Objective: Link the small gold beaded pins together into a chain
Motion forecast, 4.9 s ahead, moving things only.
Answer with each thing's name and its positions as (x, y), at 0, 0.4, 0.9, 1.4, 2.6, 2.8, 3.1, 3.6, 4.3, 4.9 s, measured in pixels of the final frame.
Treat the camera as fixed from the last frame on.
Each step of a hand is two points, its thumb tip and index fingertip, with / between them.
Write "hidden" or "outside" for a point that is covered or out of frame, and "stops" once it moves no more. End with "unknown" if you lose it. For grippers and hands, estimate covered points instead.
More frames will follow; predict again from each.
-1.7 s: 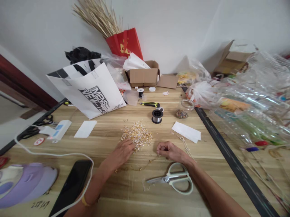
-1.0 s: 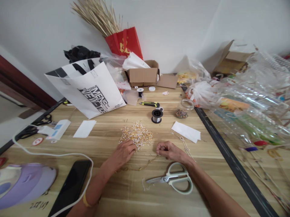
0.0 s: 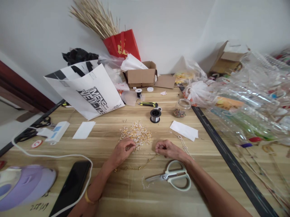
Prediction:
left hand: (135, 146)/(136, 148) (135, 147)/(137, 145) (136, 147)/(138, 147) (137, 147)/(139, 148) (137, 146)/(139, 147) (141, 147)/(143, 147) (151, 153)/(153, 150) (153, 151)/(153, 154) (144, 146)/(146, 147) (137, 143)/(139, 144)

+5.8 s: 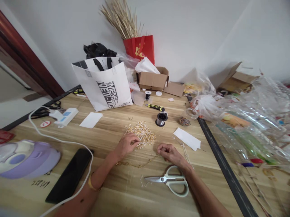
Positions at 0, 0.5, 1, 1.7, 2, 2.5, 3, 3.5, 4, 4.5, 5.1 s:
small gold beaded pin: hidden hidden hidden (144, 143) (144, 140) (147, 142) (152, 146) (155, 147) stops
left hand: (139, 142)/(140, 143) (143, 144)/(142, 147) (143, 144)/(143, 147) (143, 143)/(144, 146) (144, 140)/(144, 142) (147, 143)/(148, 143) (151, 147)/(151, 148) (155, 148)/(156, 148) stops

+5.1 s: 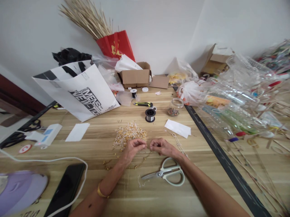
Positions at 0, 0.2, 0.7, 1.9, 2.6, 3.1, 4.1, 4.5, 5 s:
left hand: (147, 146)/(146, 144) (147, 146)/(146, 144) (147, 147)/(147, 143) (147, 148)/(150, 145) (148, 149)/(150, 147) (149, 146)/(149, 149) (150, 145)/(150, 147) (152, 149)/(150, 148) (152, 149)/(152, 150)

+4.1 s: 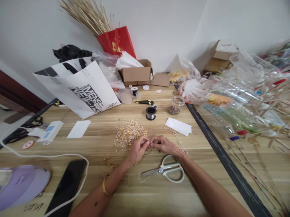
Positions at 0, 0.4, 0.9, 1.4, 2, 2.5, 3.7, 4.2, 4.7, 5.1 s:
left hand: (150, 143)/(150, 144) (152, 146)/(150, 145) (152, 147)/(152, 148) (152, 147)/(151, 150) (150, 146)/(149, 148) (148, 145)/(148, 147) (148, 143)/(147, 143) (150, 145)/(149, 146) (152, 148)/(150, 150) (151, 144)/(148, 146)
right hand: (150, 145)/(151, 148) (150, 144)/(152, 147) (151, 144)/(152, 146) (150, 143)/(152, 146) (151, 149)/(152, 149) (150, 146)/(151, 148) (150, 144)/(152, 146) (150, 144)/(153, 146) (150, 145)/(152, 147) (153, 140)/(152, 137)

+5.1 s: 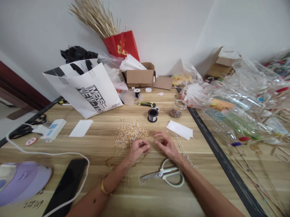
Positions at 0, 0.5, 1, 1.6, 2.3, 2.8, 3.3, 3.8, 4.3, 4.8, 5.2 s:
right hand: (155, 142)/(154, 139) (151, 146)/(148, 146) (151, 146)/(151, 149) (150, 149)/(149, 151) (152, 144)/(150, 144) (150, 144)/(150, 145) stops

